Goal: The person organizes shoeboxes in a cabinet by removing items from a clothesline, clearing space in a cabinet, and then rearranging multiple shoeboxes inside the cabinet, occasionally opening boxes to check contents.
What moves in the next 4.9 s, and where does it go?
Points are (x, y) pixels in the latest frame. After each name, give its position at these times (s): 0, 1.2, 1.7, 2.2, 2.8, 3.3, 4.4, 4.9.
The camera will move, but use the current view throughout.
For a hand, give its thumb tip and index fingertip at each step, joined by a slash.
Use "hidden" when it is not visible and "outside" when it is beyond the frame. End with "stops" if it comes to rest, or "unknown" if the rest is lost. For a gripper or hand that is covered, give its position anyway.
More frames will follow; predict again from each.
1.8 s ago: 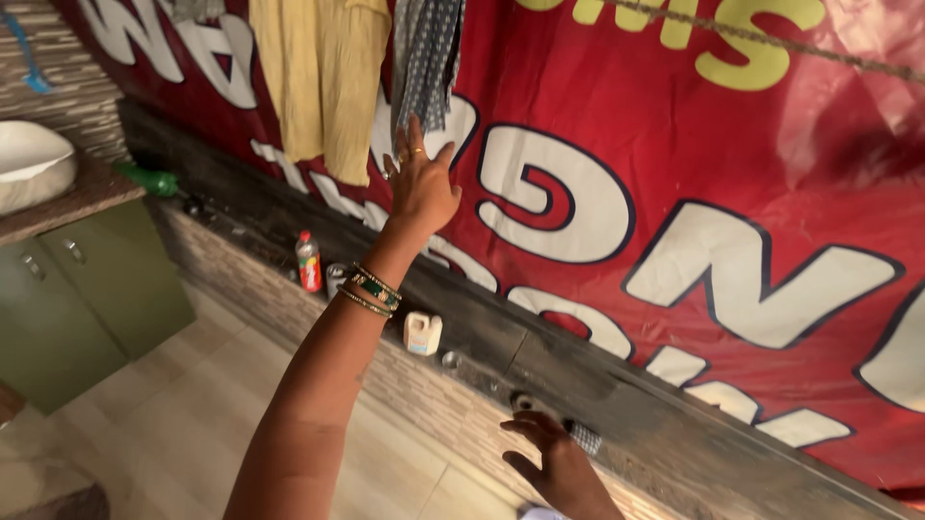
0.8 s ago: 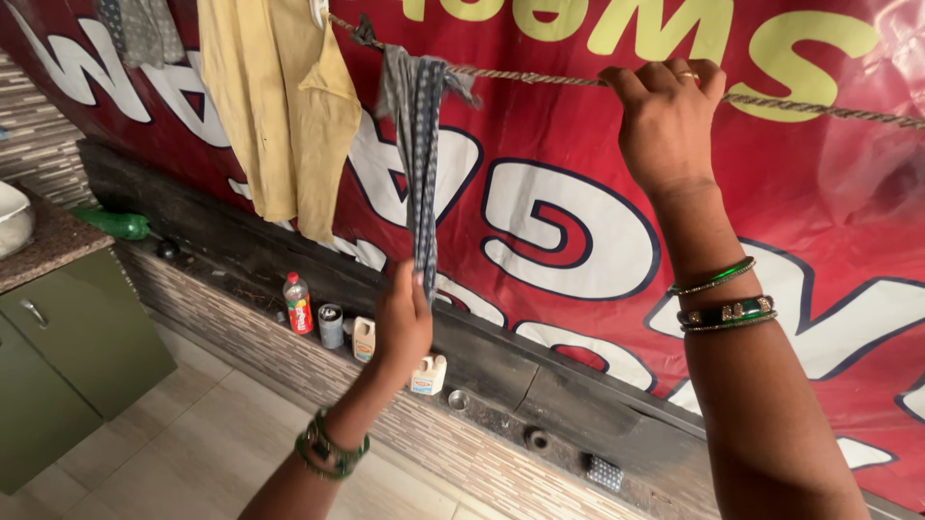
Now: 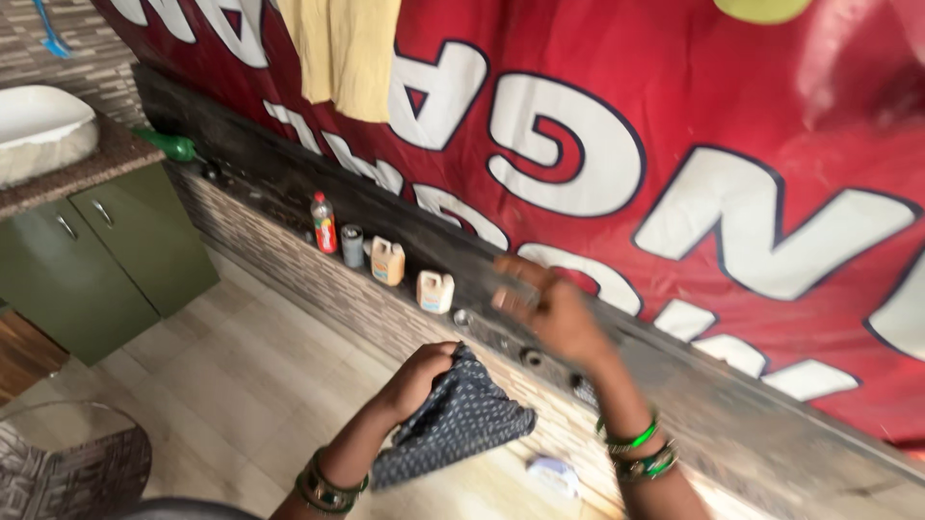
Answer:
dark grey patterned cloth: (457, 419) outside outside outside outside outside hidden outside
left hand: (450, 362)/(457, 372) outside outside outside outside outside unknown
right hand: (502, 304)/(506, 270) outside/(486, 517) outside outside outside outside outside outside

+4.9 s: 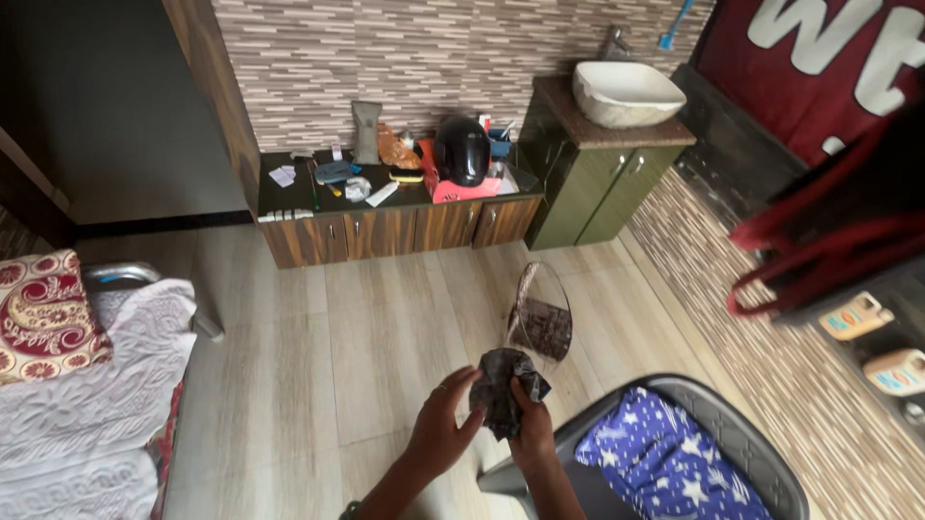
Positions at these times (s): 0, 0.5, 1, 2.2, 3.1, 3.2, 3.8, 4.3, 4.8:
dark grey patterned cloth: (506, 387) (429, 286) (392, 222) (424, 179) (414, 206) (416, 203) (405, 226) (379, 250) (409, 273)
wooden cabinet door with metal handle: (380, 231) (380, 231) (380, 231) (380, 231) (380, 231) (380, 231) (380, 231) (403, 237) (407, 248)
left hand: (482, 410)/(482, 373) (435, 292)/(422, 274) (390, 219)/(393, 214) (395, 174)/(399, 181) (374, 221)/(368, 208) (374, 221)/(369, 208) (363, 226)/(368, 217) (357, 224)/(361, 213) (355, 227)/(360, 217)
right hand: (518, 382)/(506, 373) (443, 307)/(434, 305) (396, 226)/(411, 202) (411, 174)/(414, 168) (413, 208)/(415, 204) (415, 205)/(417, 201) (405, 229)/(404, 224) (379, 238)/(378, 240) (403, 271)/(400, 265)

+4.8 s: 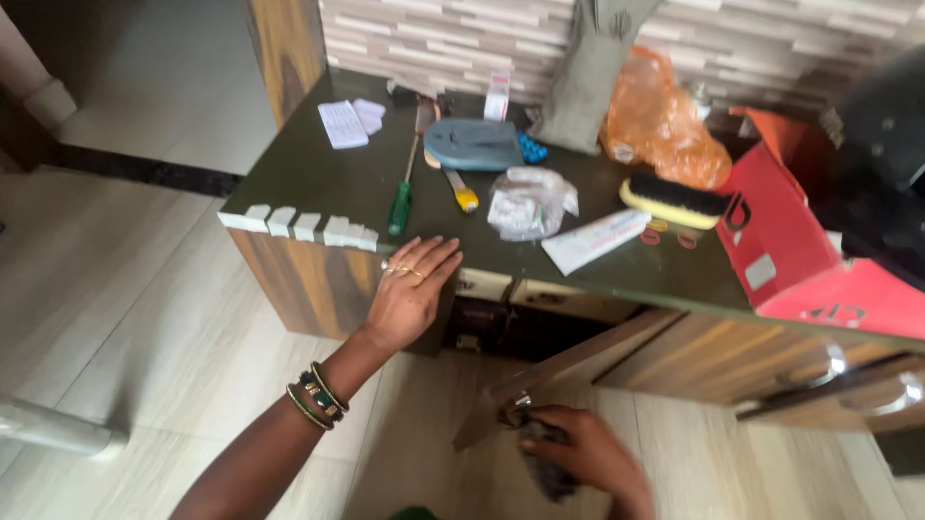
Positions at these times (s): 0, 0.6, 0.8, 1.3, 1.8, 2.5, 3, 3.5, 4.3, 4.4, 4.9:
dark grey patterned cloth: (546, 455) (579, 456) (661, 482) (479, 312) (504, 275) (509, 274) (512, 278) (463, 268) (386, 254) (391, 257) (432, 305)
wooden cabinet door with metal handle: (561, 376) (586, 399) (625, 425) (646, 394) stops
wooden cabinet door with metal handle: (325, 293) (343, 288) (346, 285) (347, 287) (350, 289) (335, 326) (249, 368) (253, 361) (222, 330) stops
left hand: (434, 281)/(458, 256) (417, 292)/(428, 298) (420, 292)/(432, 300) (422, 291)/(428, 306) (425, 291)/(429, 300) (370, 381)/(372, 398) (171, 445)/(181, 431) (272, 376)/(213, 288) (288, 343)/(316, 284) (308, 352)/(333, 289) (256, 389)/(265, 356)
right hand: (530, 445)/(525, 416) (564, 433)/(554, 407) (659, 493)/(644, 447) (480, 320)/(491, 271) (497, 277)/(498, 248) (506, 279)/(503, 248) (509, 283)/(507, 251) (453, 280)/(449, 252) (402, 272)/(374, 249) (402, 276)/(378, 255) (432, 331)/(414, 304)

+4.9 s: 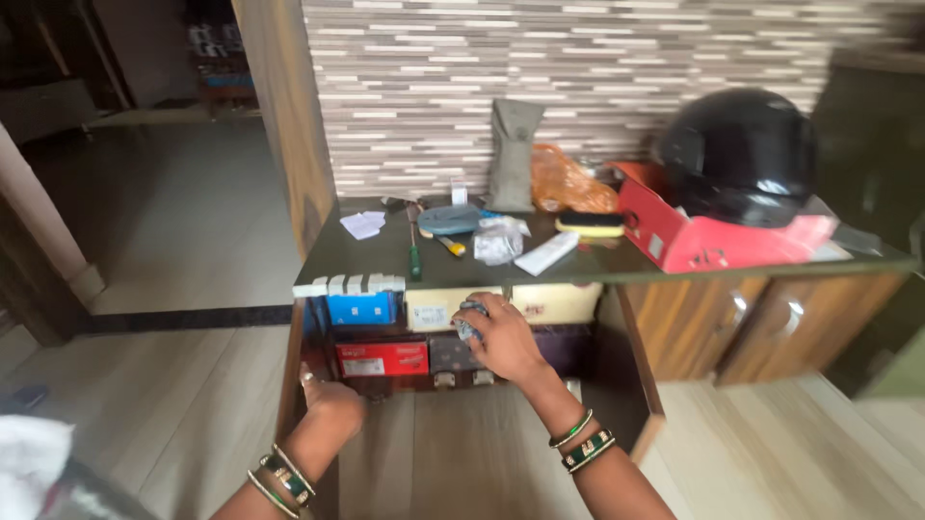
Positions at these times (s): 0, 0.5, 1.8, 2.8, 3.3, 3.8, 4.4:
dark grey patterned cloth: (471, 321) (403, 394) (584, 423) (525, 477) (495, 484) (509, 445) (497, 357)
tan Nike shoebox: (445, 309) (445, 309) (445, 309) (445, 309) (445, 309) (445, 309) (467, 319)
left hand: (345, 423)/(347, 402) (316, 452)/(321, 449) (371, 434)/(363, 413) (391, 478)/(384, 428) (433, 450)/(418, 408) (438, 339)/(415, 318) (442, 348)/(415, 316)
right hand: (473, 341)/(460, 321) (413, 401)/(398, 378) (581, 429)/(587, 399) (531, 452)/(525, 432) (493, 458)/(492, 439) (510, 421)/(512, 400) (500, 341)/(517, 319)

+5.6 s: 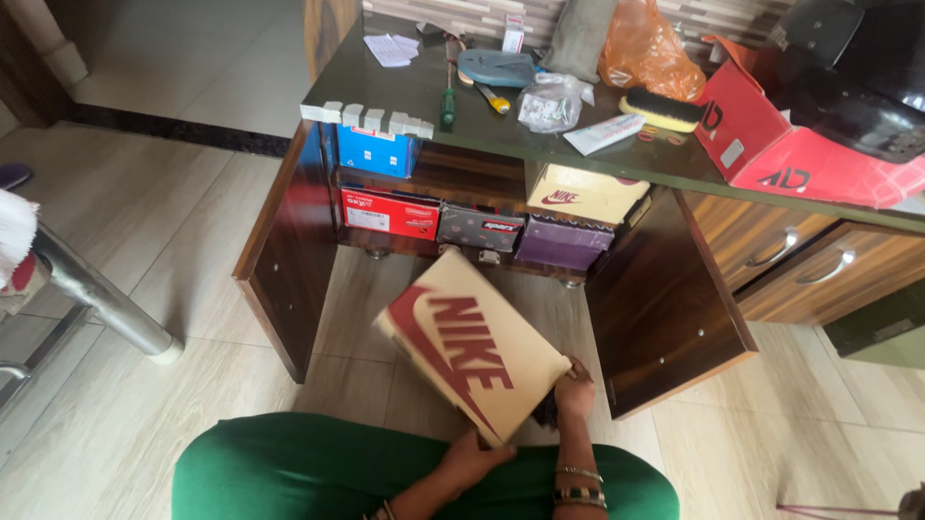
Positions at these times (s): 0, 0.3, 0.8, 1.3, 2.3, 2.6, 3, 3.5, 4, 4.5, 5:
dark grey patterned cloth: (548, 410) (551, 407) (547, 411) (545, 411) (448, 332) stops
tan Nike shoebox: (471, 347) (472, 345) (476, 345) (477, 345) (461, 337) (442, 344) stops
blue Paragon shoebox: (376, 150) (376, 150) (376, 150) (376, 150) (376, 150) (376, 150) (383, 160) (413, 163) (440, 201) (454, 276) (548, 317)
left hand: (513, 449)/(502, 431) (480, 414)/(470, 412) (418, 304)/(390, 280) (411, 321)/(400, 305) (413, 340)/(401, 297) (407, 302)/(394, 268) (404, 294)/(394, 264) (401, 293)/(393, 266) (382, 262)/(380, 251) (415, 328)/(410, 298) (453, 389)/(464, 318)
right hand: (564, 371)/(567, 355) (573, 378)/(567, 357) (559, 366)/(542, 375) (551, 363)/(537, 368) (425, 298)/(432, 279) (396, 167)/(418, 136) (427, 156)/(432, 166) (457, 150)/(462, 151) (497, 234)/(498, 236) (519, 355)/(514, 345) (571, 378)/(550, 357)

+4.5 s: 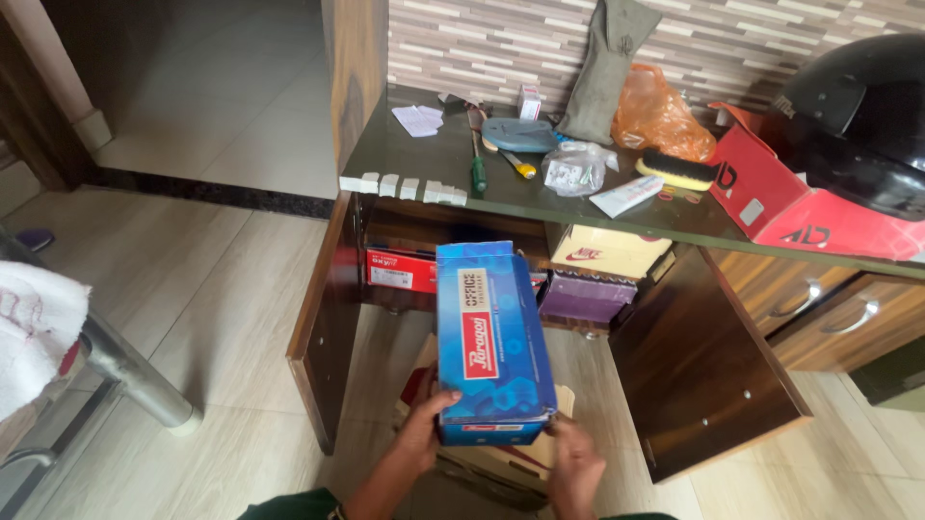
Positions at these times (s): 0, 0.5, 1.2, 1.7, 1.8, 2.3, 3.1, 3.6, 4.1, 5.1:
blue Paragon shoebox: (491, 339) (592, 382) (399, 138) stops
tan Nike shoebox: (610, 251) (610, 251) (610, 251) (610, 251) (610, 251) (610, 251) (582, 255) (567, 255) (556, 316) (576, 185)
left hand: (457, 395)/(445, 361) (503, 462)/(504, 384) (427, 366)/(431, 345) (447, 372)/(444, 349) (450, 378)/(445, 355) (456, 395)/(449, 372) (458, 395)/(454, 370) (458, 395)/(455, 372) (448, 385)/(454, 370) (445, 382)/(445, 355)
right hand: (560, 420)/(552, 409) (617, 445)/(589, 420) (432, 142)/(427, 149) (498, 272)/(490, 272) (483, 343)/(487, 337) (504, 396)/(503, 355) (619, 257)/(653, 244) (614, 241)/(598, 247) (606, 389)/(596, 375) (664, 339)/(621, 299)

